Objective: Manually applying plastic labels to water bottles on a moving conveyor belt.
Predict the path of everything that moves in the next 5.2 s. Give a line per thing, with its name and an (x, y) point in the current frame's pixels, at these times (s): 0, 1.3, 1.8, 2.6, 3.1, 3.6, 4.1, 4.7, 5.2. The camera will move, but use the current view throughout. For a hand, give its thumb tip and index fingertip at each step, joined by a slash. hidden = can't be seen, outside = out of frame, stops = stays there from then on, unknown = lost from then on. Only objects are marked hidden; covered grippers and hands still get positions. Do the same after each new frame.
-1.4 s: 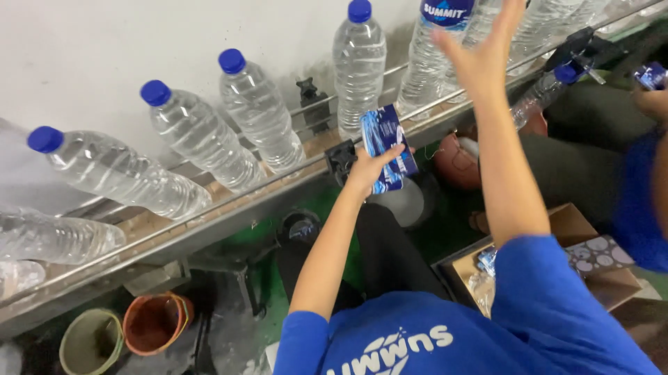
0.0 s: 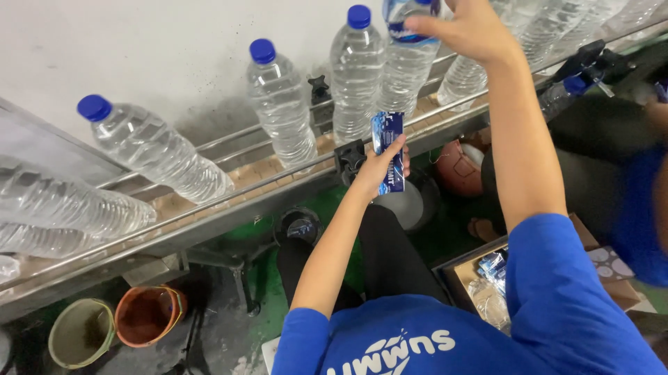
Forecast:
stack of blue plastic labels: (389, 152) (390, 206) (344, 245) (335, 258) (328, 253) (375, 258) (362, 254) (341, 244) (358, 248)
blue Summit sleeve label: hidden hidden (356, 174) outside outside outside hidden hidden hidden
blue Summit sleeve label: hidden hidden hidden hidden (343, 239) outside (439, 12) outside outside
left hand: (404, 140)/(406, 155) (409, 212)/(407, 209) (355, 233)/(366, 244) (344, 243)/(347, 237) (345, 242)/(348, 240) (389, 259)/(391, 267) (377, 253)/(383, 255) (358, 237)/(358, 232) (378, 246)/(373, 267)

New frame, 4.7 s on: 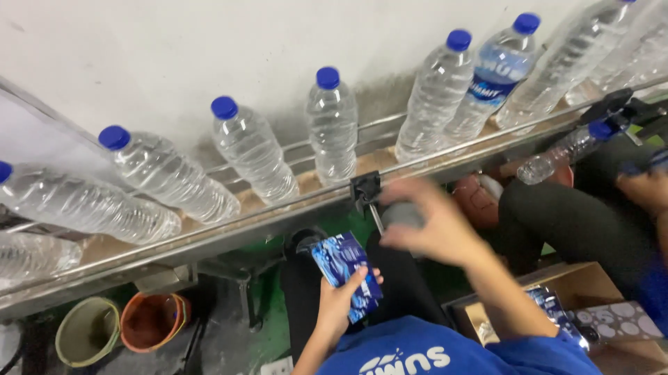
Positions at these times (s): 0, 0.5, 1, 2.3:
stack of blue plastic labels: (348, 274) (364, 280) (370, 293) (349, 275)
blue Summit sleeve label: hidden (403, 122) (430, 63) (543, 29)
left hand: (366, 269)/(366, 263) (385, 281)/(379, 302) (390, 302)/(384, 309) (352, 259)/(370, 266)
right hand: (395, 228)/(403, 179) (405, 142)/(407, 126) (414, 77)/(450, 14) (386, 232)/(389, 225)

